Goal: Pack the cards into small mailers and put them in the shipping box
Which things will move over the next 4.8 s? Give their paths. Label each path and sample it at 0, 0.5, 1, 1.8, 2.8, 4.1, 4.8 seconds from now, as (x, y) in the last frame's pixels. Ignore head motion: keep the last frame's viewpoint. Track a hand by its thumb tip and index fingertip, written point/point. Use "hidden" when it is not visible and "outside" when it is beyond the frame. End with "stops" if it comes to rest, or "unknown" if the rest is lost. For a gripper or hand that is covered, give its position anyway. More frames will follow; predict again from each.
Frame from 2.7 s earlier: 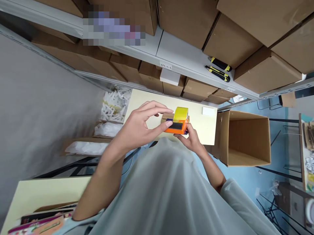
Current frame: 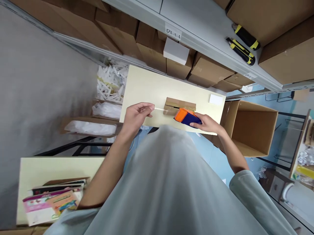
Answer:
orange and blue tape dispenser: (187, 118) (182, 110) (181, 110) (185, 112) (207, 114) (204, 43) (200, 17)
left hand: (155, 107)/(153, 107) (153, 105)/(154, 105) (165, 107)/(162, 104) (168, 105)/(166, 106) (167, 106)/(166, 105) (204, 65)/(215, 47) (171, 88)/(171, 80)
right hand: (189, 124)/(192, 121) (178, 113)/(183, 113) (177, 114)/(180, 113) (185, 118)/(188, 116) (214, 118)/(211, 118) (209, 56)/(212, 49) (207, 59)/(214, 40)

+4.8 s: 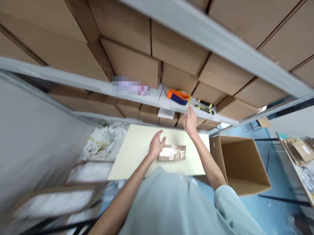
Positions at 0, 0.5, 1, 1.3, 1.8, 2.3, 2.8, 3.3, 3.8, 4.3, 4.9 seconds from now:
orange and blue tape dispenser: (179, 97) (179, 97) (179, 97) (179, 97) (179, 97) (179, 97) (177, 96) (171, 129) (182, 147) (194, 157) (195, 162)
small cardboard mailer box: (172, 153) (174, 153) (173, 153) (174, 152) (173, 150) (165, 147) stops
left hand: (165, 137)/(165, 131) (170, 153)/(163, 150) (162, 152)/(161, 151) (162, 154)/(162, 152) (160, 162)/(159, 157) (153, 148)/(150, 141) (167, 119)/(169, 114) (155, 140)/(157, 136) (173, 158)/(175, 154) (193, 161)/(189, 153) (193, 167)/(194, 167)
right hand: (185, 116)/(187, 107) (180, 152)/(187, 148) unknown

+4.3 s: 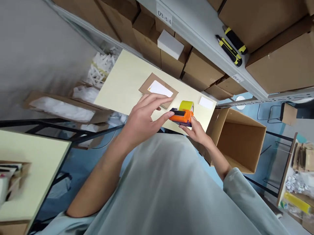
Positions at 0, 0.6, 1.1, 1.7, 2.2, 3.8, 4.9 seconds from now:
orange and blue tape dispenser: (183, 114) (184, 122) (186, 119) (185, 115) (186, 117) (168, 113) (188, 106)
small cardboard mailer box: (158, 90) (158, 90) (158, 90) (158, 90) hidden hidden (166, 100)
left hand: (173, 112)/(173, 100) (173, 123)/(175, 124) (154, 111)/(154, 112) (155, 102)/(155, 102) unknown
right hand: (179, 126)/(178, 118) (183, 134)/(183, 130) (183, 125)/(186, 122) (180, 121)/(183, 118) (179, 122)/(182, 119) (172, 117)/(170, 115) (187, 112)/(189, 109)

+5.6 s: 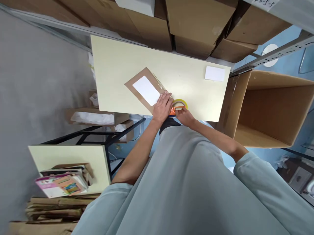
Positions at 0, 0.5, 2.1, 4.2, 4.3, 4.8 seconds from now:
orange and blue tape dispenser: (177, 108) (199, 94) outside outside stops
small cardboard mailer box: (147, 90) (148, 92) (121, 94) (162, 93) (162, 93) (159, 92)
left hand: (174, 103)/(175, 101) (174, 103)/(175, 101) (114, 38)/(110, 9) unknown
right hand: (179, 114)/(176, 113) (199, 102)/(201, 97) unknown

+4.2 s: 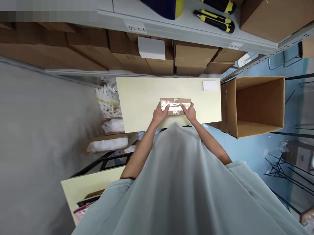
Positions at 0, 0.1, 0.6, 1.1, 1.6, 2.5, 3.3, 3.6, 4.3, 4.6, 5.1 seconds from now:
white adhesive label: (210, 86) (210, 86) (210, 86) (210, 86) (210, 86) (206, 85) (211, 84) (202, 83) (200, 83) (199, 82) (187, 108)
right hand: (182, 103)/(187, 103) (181, 103)/(186, 103) (186, 108)/(185, 108) (184, 115)/(186, 108) (195, 104)/(196, 101) (213, 87)/(211, 86) (216, 86)/(213, 85) (207, 85)/(205, 80) (204, 89)/(200, 81) (205, 89)/(201, 81) (191, 102)/(189, 97)

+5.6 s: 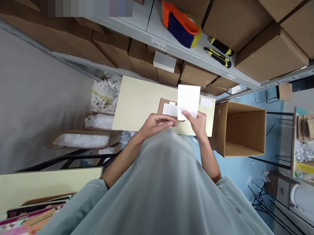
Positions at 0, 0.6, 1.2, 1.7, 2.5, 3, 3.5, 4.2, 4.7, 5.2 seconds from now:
white adhesive label: (188, 102) (165, 102) (151, 100) (120, 108) (128, 103) (141, 91) (159, 106) (183, 118) (181, 113) (174, 111)
left hand: (176, 123)/(176, 123) (155, 126)/(154, 128) (144, 126)/(142, 128) (131, 117)/(132, 120) unknown
right hand: (182, 111)/(182, 116) (160, 114)/(164, 118) (148, 111)/(156, 116) (129, 118)/(137, 118) (145, 111)/(149, 114) (148, 113)/(147, 114) (172, 124)/(169, 122) (185, 118)/(184, 120) (185, 116)/(184, 118) (181, 111)/(182, 113)

